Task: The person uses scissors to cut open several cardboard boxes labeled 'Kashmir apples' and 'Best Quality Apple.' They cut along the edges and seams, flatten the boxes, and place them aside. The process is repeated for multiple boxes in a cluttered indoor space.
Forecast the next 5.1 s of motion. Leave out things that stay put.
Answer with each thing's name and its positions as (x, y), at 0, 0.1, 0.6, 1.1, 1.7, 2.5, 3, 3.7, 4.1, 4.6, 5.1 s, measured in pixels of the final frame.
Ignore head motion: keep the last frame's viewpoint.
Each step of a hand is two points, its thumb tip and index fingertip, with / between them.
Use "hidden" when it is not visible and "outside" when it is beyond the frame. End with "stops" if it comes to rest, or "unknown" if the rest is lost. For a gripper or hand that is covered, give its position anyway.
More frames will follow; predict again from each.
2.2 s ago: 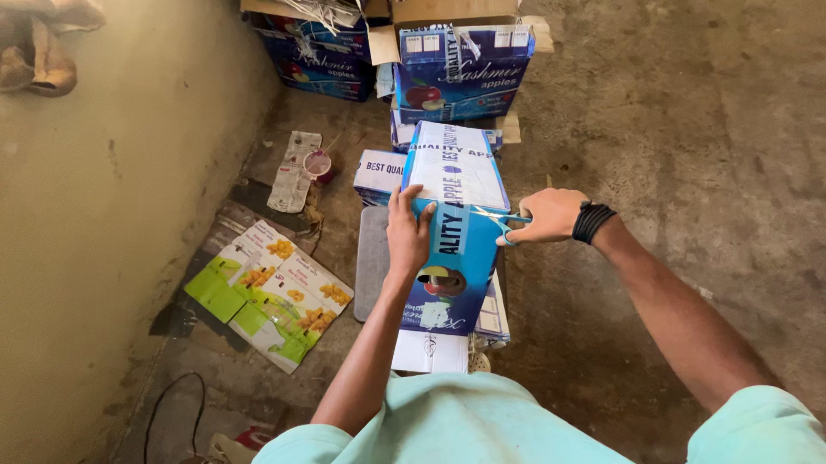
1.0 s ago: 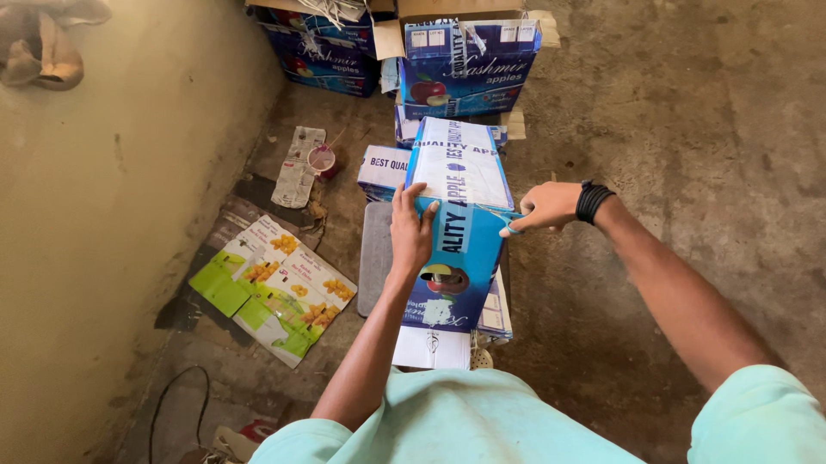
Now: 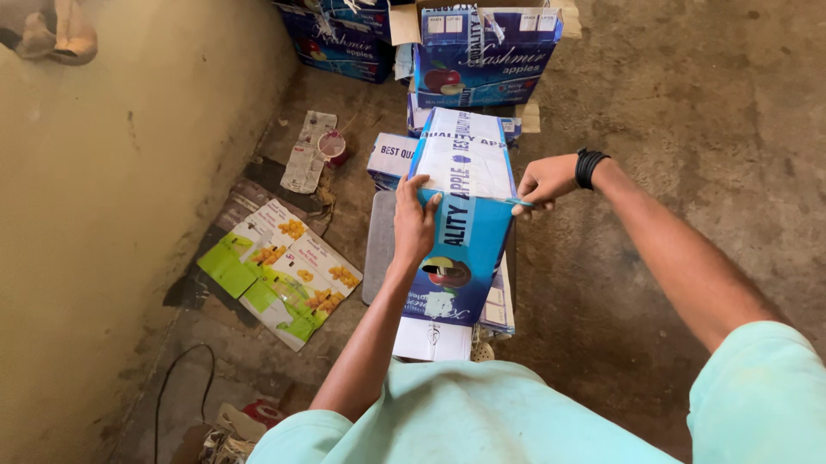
blue and white cardboard apple box: (454, 222) (455, 221) (455, 222) (452, 222) (454, 221) (453, 212) (447, 202) stops
teal-handled scissors: (515, 202) (515, 203) (511, 205) (505, 205) (495, 206) (509, 186) (498, 174) (480, 195) (469, 209) (492, 185) (495, 225)
left hand: (437, 195)/(423, 176) (438, 196)/(424, 176) (437, 197)/(424, 179) (435, 200)/(422, 181) (424, 195)/(421, 180) (441, 196)/(444, 180) (440, 220)/(427, 165) (448, 222)/(426, 167) (445, 223)/(427, 169) stops
right hand: (514, 215)/(533, 220) (513, 216)/(533, 220) (510, 218)/(531, 222) (503, 219)/(530, 216) (489, 221)/(519, 218) (490, 185)/(503, 179) (477, 171)/(486, 167) (489, 201)/(489, 194) (486, 214)/(481, 202) (484, 207)/(507, 207) (501, 254)/(544, 233)

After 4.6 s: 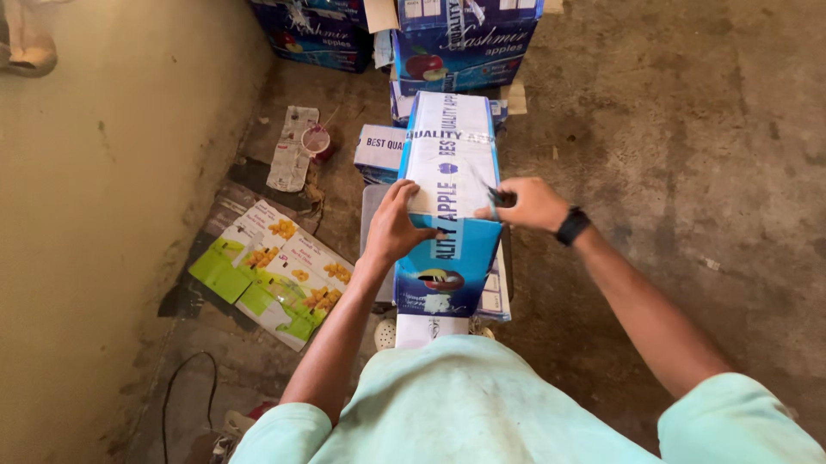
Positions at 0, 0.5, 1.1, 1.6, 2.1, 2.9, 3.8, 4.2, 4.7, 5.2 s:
blue and white cardboard apple box: (447, 213) (449, 215) (449, 208) (453, 189) (446, 185) (473, 244) (448, 262) (445, 263) (444, 267) (444, 270)
teal-handled scissors: (489, 192) (495, 235) (494, 242) (522, 205) (499, 243) (583, 148) (524, 165) (517, 168) (509, 174) (506, 181)
left hand: (438, 236)/(415, 187) (441, 237)/(421, 188) (442, 237)/(426, 189) (445, 249)/(432, 226) (423, 237)/(410, 237) (430, 151)/(407, 158) (429, 197)/(422, 183) (414, 192)/(416, 189) (407, 188)/(410, 187) (424, 208)/(436, 189)
right hand: (483, 217)/(506, 214) (505, 266)/(546, 238) (491, 251)/(536, 241) (509, 216)/(533, 228) (482, 240)/(488, 252) (559, 156)/(580, 197) (508, 179)/(523, 195) (504, 182)/(521, 190) (500, 187)/(521, 195) (497, 194)/(516, 195)

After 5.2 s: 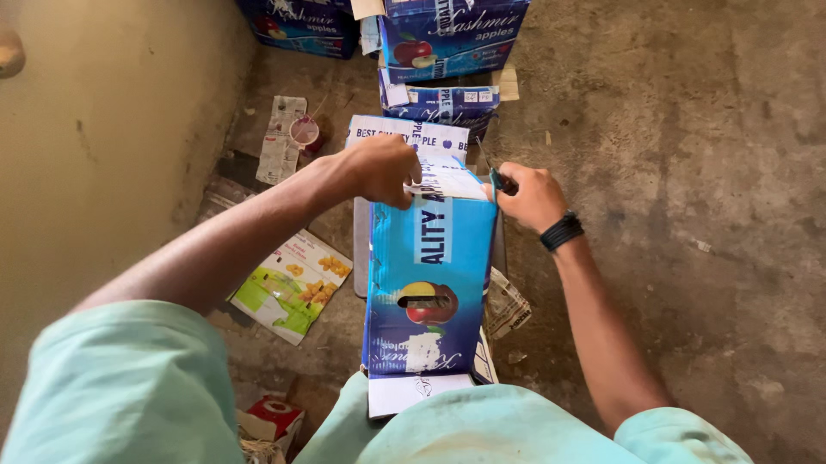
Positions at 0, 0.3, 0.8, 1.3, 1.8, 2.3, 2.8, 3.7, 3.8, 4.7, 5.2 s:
teal-handled scissors: (492, 173) (492, 180) (482, 218) (475, 211) (482, 200) (478, 185) (485, 185) (465, 213) (462, 214) (464, 221) (463, 213)
left hand: (406, 204)/(419, 184) (402, 194)/(409, 194) (409, 196)/(419, 174) (417, 202)/(420, 179) (414, 202)/(419, 181) (412, 210)/(424, 183) (414, 185)/(409, 195) (420, 194)/(411, 199) (420, 194)/(411, 198) (427, 210)/(422, 208) (429, 219)/(426, 215)
right hand: (483, 186)/(503, 186) (479, 193)/(504, 191) (476, 238)/(516, 243) (473, 231)/(506, 216) (484, 224)/(519, 212) (467, 210)/(474, 198) (464, 199)/(477, 188) (474, 187)/(481, 249) (473, 190)/(480, 252) (458, 201)/(477, 246) (461, 190)/(469, 243)

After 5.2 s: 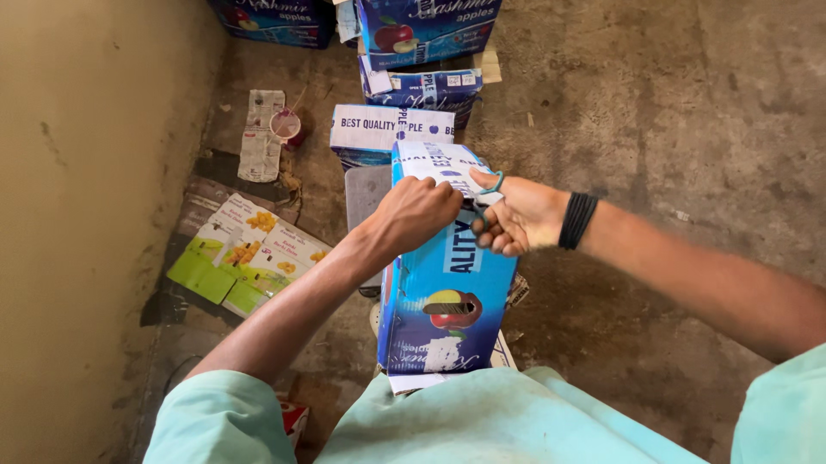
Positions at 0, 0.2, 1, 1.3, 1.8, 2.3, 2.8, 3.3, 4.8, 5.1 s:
blue and white cardboard apple box: (449, 260) (449, 260) (451, 257) (451, 256) (451, 246) (448, 244) (448, 244) (452, 236) (458, 200) (460, 204)
teal-handled scissors: (478, 200) (480, 211) (481, 208) (519, 185) (501, 195) (496, 202) (495, 205) (508, 209) (473, 190) (467, 188)
left hand: (443, 207)/(440, 204) (440, 209)/(437, 204) (449, 209)/(442, 204) (448, 211)/(430, 203) (452, 208)/(425, 197) (435, 189)/(424, 194) (415, 148)/(413, 149) (441, 154)/(428, 164) (446, 265)/(442, 245) (452, 272)/(449, 251)
right hand: (475, 177)/(485, 229) (467, 190)/(493, 224) (476, 186)/(490, 235) (503, 202)/(509, 230) (480, 195)/(490, 190) (479, 197)/(478, 190) (481, 196)/(481, 190) (491, 192)/(491, 196) (471, 163)/(481, 210) (460, 163)/(473, 212)

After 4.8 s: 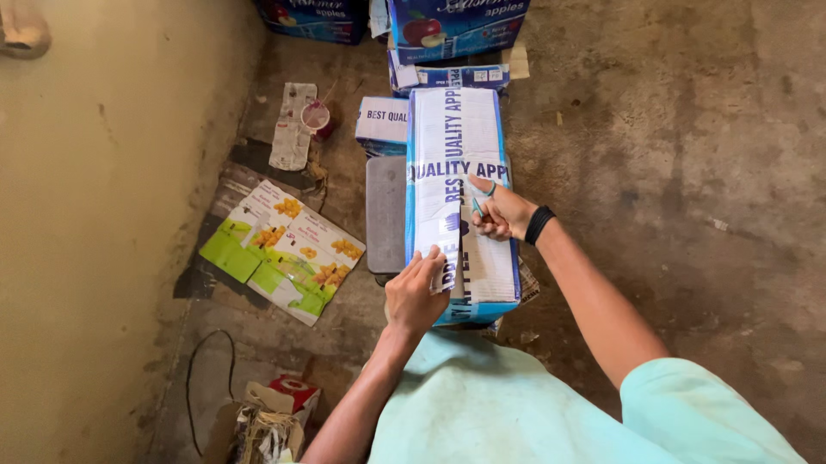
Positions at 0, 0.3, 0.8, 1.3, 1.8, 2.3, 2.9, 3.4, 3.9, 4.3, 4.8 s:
blue and white cardboard apple box: (460, 213) (461, 216) (457, 232) (459, 230) (452, 229) (451, 220) (450, 209) (452, 214) (450, 223) (453, 213) (417, 201)
teal-handled scissors: (476, 202) (471, 201) (467, 211) (468, 202) (476, 253) (479, 251) (466, 247) (451, 267) (432, 305) (503, 259) (572, 198)
left hand: (444, 276)/(441, 256) (450, 284)/(447, 262) (449, 294)/(456, 268) (450, 301)/(455, 271) (433, 281)/(433, 260) (380, 253)/(375, 254) (405, 246)/(374, 224) (491, 153)/(477, 163) (490, 128)/(467, 140) (506, 161)/(485, 133) (468, 253)/(491, 219)
right hand: (475, 175)/(484, 223) (465, 175)/(476, 225) (455, 199)/(473, 230) (465, 178)/(469, 230) (460, 272)/(462, 262) (466, 265)/(470, 260) (451, 256)/(454, 254) (437, 278)/(444, 272) (418, 320)/(425, 309) (480, 261)/(482, 259) (574, 216)/(589, 244)

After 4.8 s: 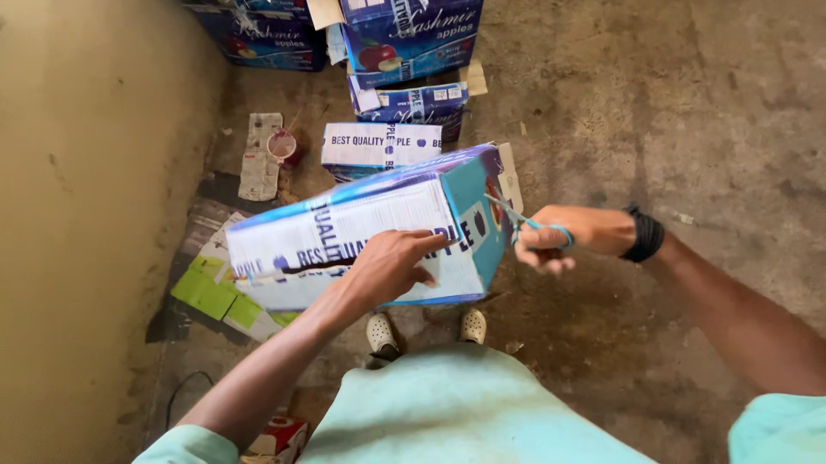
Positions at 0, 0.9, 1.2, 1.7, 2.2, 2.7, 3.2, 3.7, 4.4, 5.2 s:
blue and white cardboard apple box: (374, 232) (383, 216) (376, 203) (375, 211) (401, 235) (411, 249) (424, 241) (403, 254) (397, 256) (422, 271)
teal-handled scissors: (521, 220) (486, 293) (487, 295) (512, 260) (410, 207) (396, 209) (456, 164) (428, 188) (438, 299) (496, 281)
left hand: (430, 279)/(450, 244) (417, 300)/(455, 286) (424, 289)/(457, 286) (411, 255)/(434, 250) (448, 302)/(452, 299) (465, 328)/(463, 328) (454, 275)/(436, 281) (356, 186)/(340, 163) (341, 194)/(326, 181) (316, 218)/(314, 215)
right hand: (523, 240)/(544, 263) (486, 280)/(550, 316) (488, 276)/(547, 296) (508, 277)/(536, 302) (398, 221)/(404, 208) (404, 212)/(404, 194) (446, 173)/(455, 173) (420, 195)/(437, 196) (419, 305)/(415, 285) (478, 287)/(486, 290)

